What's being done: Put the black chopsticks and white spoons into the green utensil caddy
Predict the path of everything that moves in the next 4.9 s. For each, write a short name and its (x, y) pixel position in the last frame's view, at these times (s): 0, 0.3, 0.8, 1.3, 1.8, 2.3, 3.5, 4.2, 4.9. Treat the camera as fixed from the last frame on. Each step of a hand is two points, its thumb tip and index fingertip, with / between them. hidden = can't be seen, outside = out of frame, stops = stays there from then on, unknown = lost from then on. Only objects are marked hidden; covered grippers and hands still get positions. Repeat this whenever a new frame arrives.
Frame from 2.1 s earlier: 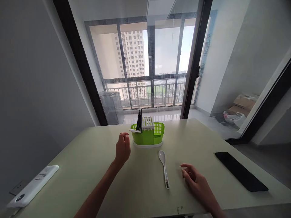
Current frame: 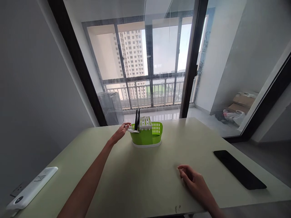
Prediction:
green utensil caddy: (146, 134) (146, 134) (146, 134) (147, 134) (163, 129) (170, 126) stops
white spoon: (132, 129) (154, 120) stops
left hand: (130, 124)/(131, 124) (128, 124)/(131, 122) (101, 141)/(108, 143) (100, 147)/(105, 148) (103, 147)/(105, 149) (104, 148)/(106, 149) (112, 154)/(111, 148) stops
right hand: (180, 170)/(178, 171) (180, 171)/(178, 172) (166, 159)/(164, 152) (155, 141)/(155, 136) (170, 134)/(172, 130) (176, 137)/(182, 130) (172, 148)/(174, 141) stops

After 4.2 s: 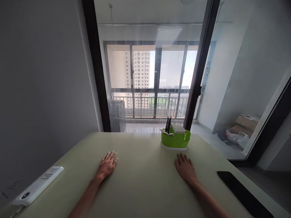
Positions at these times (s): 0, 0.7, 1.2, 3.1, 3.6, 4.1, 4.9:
green utensil caddy: (175, 138) (175, 138) (175, 138) hidden (171, 139) (158, 141) (149, 149)

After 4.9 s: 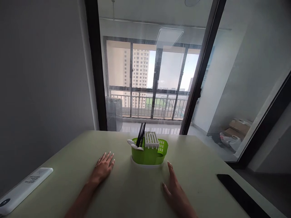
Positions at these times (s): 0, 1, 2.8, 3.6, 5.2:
bunch of black chopsticks: (141, 135) (140, 136) (88, 174) (93, 181) (125, 164)
white spoon: (132, 143) (132, 143) (132, 143) (132, 143) (140, 146)
white spoons: (136, 147) (136, 147) (136, 147) (136, 147) (142, 148)
left hand: (113, 162)/(113, 155) (152, 126)/(147, 127) (101, 145)/(101, 147) (105, 150)/(104, 150) (148, 148)/(145, 147)
right hand: (165, 184)/(169, 164) (167, 188)/(166, 175) stops

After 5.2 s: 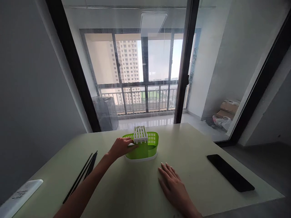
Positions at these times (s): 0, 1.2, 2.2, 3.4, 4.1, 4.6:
green utensil caddy: (141, 146) (141, 146) (141, 146) (141, 147) (123, 135) (109, 137)
white spoon: (130, 144) (109, 140) (104, 166) stops
white spoons: (132, 145) (109, 140) (101, 166) stops
left hand: (137, 145)/(135, 144) (104, 135)/(107, 140) (114, 155)/(103, 157) (144, 134)/(141, 128) (122, 126)/(124, 123) (106, 127)/(108, 125)

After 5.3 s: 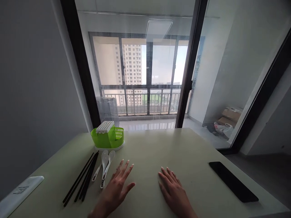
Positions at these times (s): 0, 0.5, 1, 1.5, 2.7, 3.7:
bunch of black chopsticks: (84, 177) (84, 177) (84, 177) (84, 177) (84, 177) (89, 169)
left hand: (132, 182)/(134, 164) (128, 193)/(130, 178) (128, 193)/(131, 178) (128, 193)/(130, 179) (128, 192)/(130, 178) (98, 174)/(89, 165)

